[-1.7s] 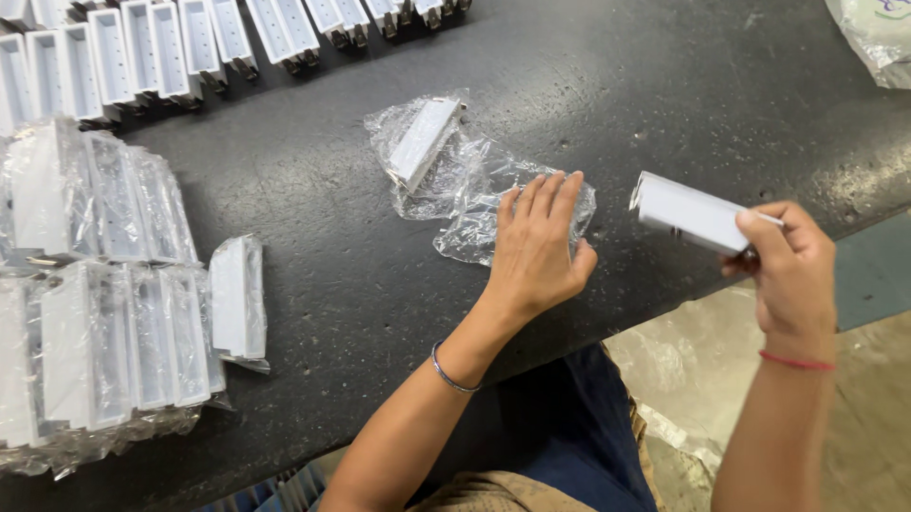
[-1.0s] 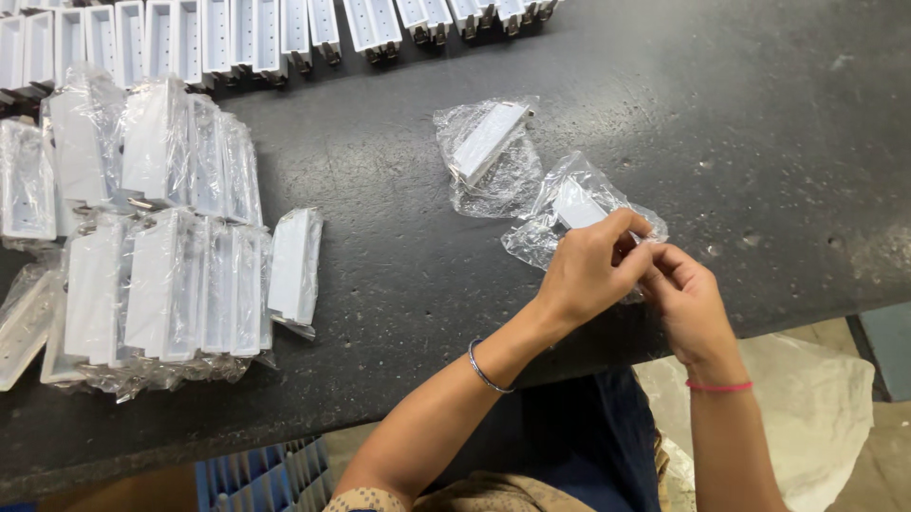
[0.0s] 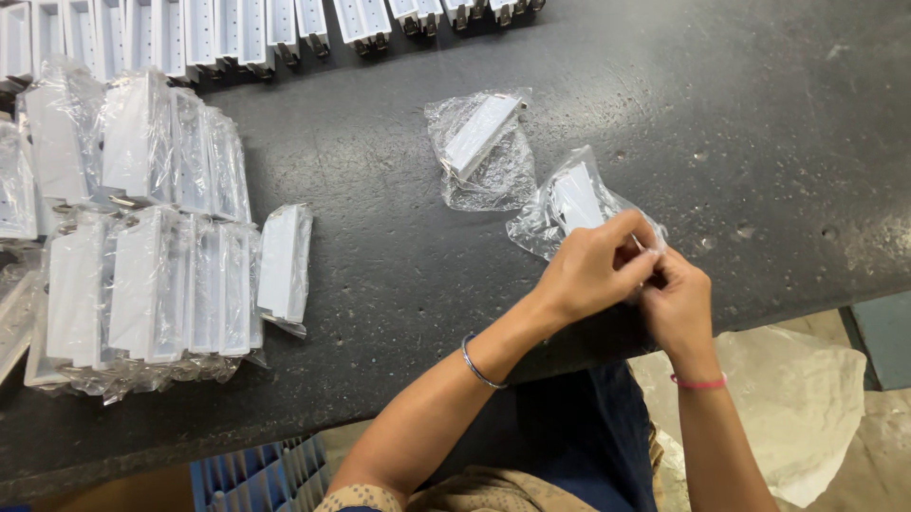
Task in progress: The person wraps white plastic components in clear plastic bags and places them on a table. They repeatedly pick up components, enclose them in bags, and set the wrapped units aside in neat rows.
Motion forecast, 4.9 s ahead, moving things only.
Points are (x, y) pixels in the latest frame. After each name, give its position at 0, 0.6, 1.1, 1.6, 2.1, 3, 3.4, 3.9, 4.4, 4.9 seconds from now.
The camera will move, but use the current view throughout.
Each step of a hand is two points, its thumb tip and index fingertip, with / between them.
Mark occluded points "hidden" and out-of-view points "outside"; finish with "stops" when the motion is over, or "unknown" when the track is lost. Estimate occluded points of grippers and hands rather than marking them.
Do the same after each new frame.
white plastic component: (581, 205) (568, 200) (575, 315) (578, 269) (521, 156) (546, 195) (560, 133) (529, 180) (532, 187) (503, 198)
clear plastic bag: (578, 210) (574, 208) (584, 311) (580, 258) (492, 153) (505, 196) (530, 112) (505, 167) (525, 167) (501, 175)
left hand: (652, 255)/(645, 240) (649, 247)/(644, 220) (611, 284)/(591, 233) (601, 219)/(602, 212) (429, 107)/(433, 106) (425, 129)/(431, 119) (507, 166)/(499, 127) (460, 127)/(452, 129) (513, 149)/(496, 110) (512, 150)/(467, 113)
right hand: (635, 274)/(627, 252) (611, 272)/(610, 247) (639, 294)/(629, 271) (645, 198)/(641, 172) (532, 120)/(513, 108) (538, 141)/(511, 136) (592, 91)/(564, 84) (537, 139)/(515, 127) (543, 142)/(514, 128) (524, 159)/(500, 132)

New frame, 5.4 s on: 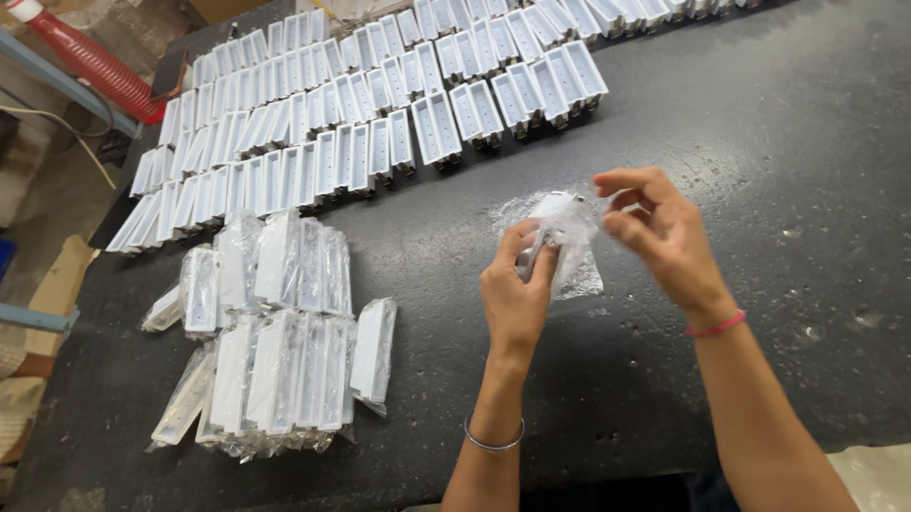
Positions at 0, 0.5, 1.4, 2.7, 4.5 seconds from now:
white plastic component: (548, 256) (551, 265) (571, 255) (570, 263) (546, 213)
clear plastic bag: (561, 242) (566, 248) (575, 246) (574, 258) (551, 209)
left hand: (553, 244)/(541, 221) (559, 247)/(547, 226) (578, 254)/(577, 218) (582, 261)/(568, 227) (562, 230)/(540, 192)
right hand: (599, 224)/(596, 192) (609, 213)/(592, 200) (587, 225)/(576, 211) (593, 241)/(575, 224) unknown

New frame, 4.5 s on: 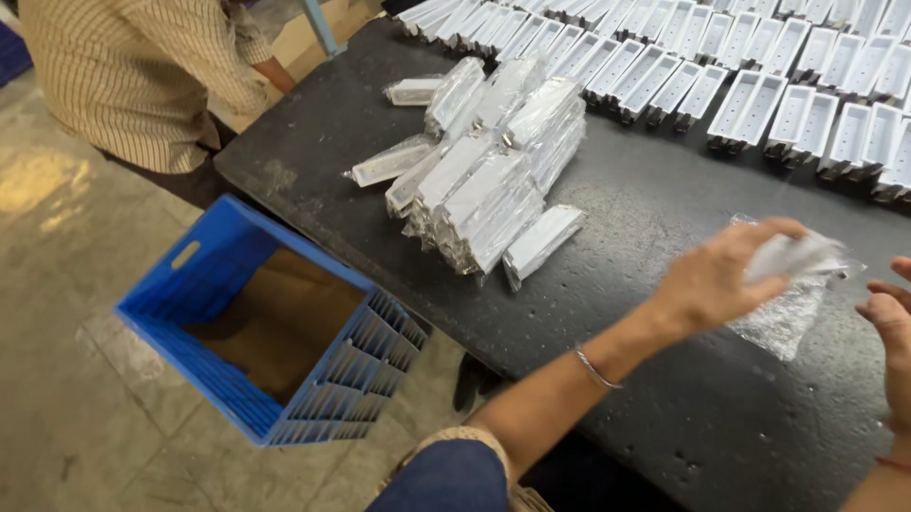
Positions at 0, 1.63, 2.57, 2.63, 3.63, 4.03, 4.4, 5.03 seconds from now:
white plastic component: (787, 259) (614, 280) (576, 253) (575, 253) (560, 279) (542, 271) (534, 270) (487, 244)
clear plastic bag: (797, 259) (618, 281) (579, 254) (578, 253) (559, 282) (541, 274) (534, 273) (487, 247)
bagged white component: (542, 243) (581, 258) (545, 233) (544, 233) (530, 253) (517, 248) (510, 247) (470, 224)
bagged off-white component: (391, 161) (391, 161) (391, 161) (391, 161) (395, 156) (390, 158) (398, 157) (380, 138)
large stack of bagged components: (470, 196) (470, 196) (470, 196) (470, 196) (470, 196) (459, 191) (459, 189) (423, 164)
left hand: (788, 284)/(802, 237) (616, 303)/(610, 243) (571, 279)/(560, 197) (576, 281)/(558, 187) (404, 173)/(380, 149) (432, 182)/(402, 158) (421, 179)/(403, 161) (396, 136)/(397, 140)

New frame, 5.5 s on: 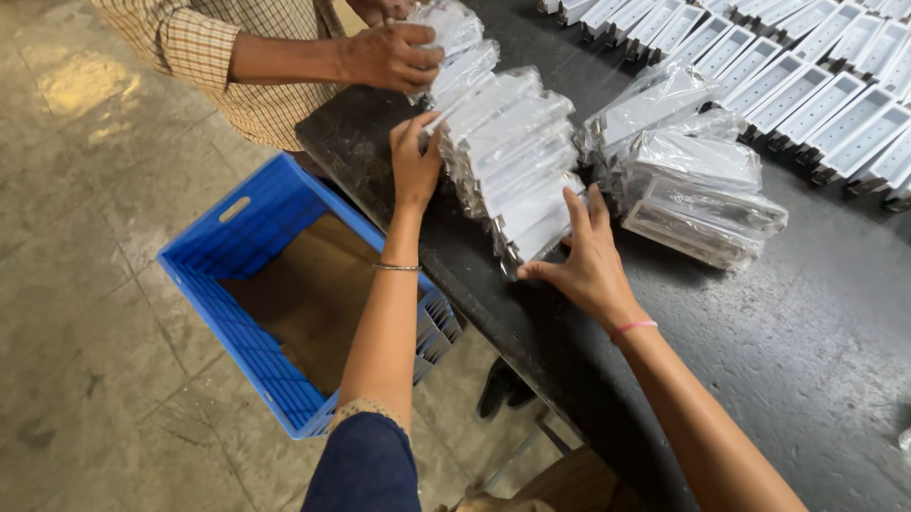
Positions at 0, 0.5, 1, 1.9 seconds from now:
bagged off-white component: (444, 117) (446, 61) stops
large stack of bagged components: (507, 142) (494, 130) stops
small stack of bagged components: (683, 168) (683, 168) (681, 171) (620, 111)
left hand: (445, 124)/(435, 116) (414, 111)/(407, 109) (507, 156)/(471, 127) (655, 160)/(700, 102)
right hand: (520, 275)/(570, 184) (538, 263)/(583, 201) (692, 273)/(740, 216) (737, 267)/(764, 236)

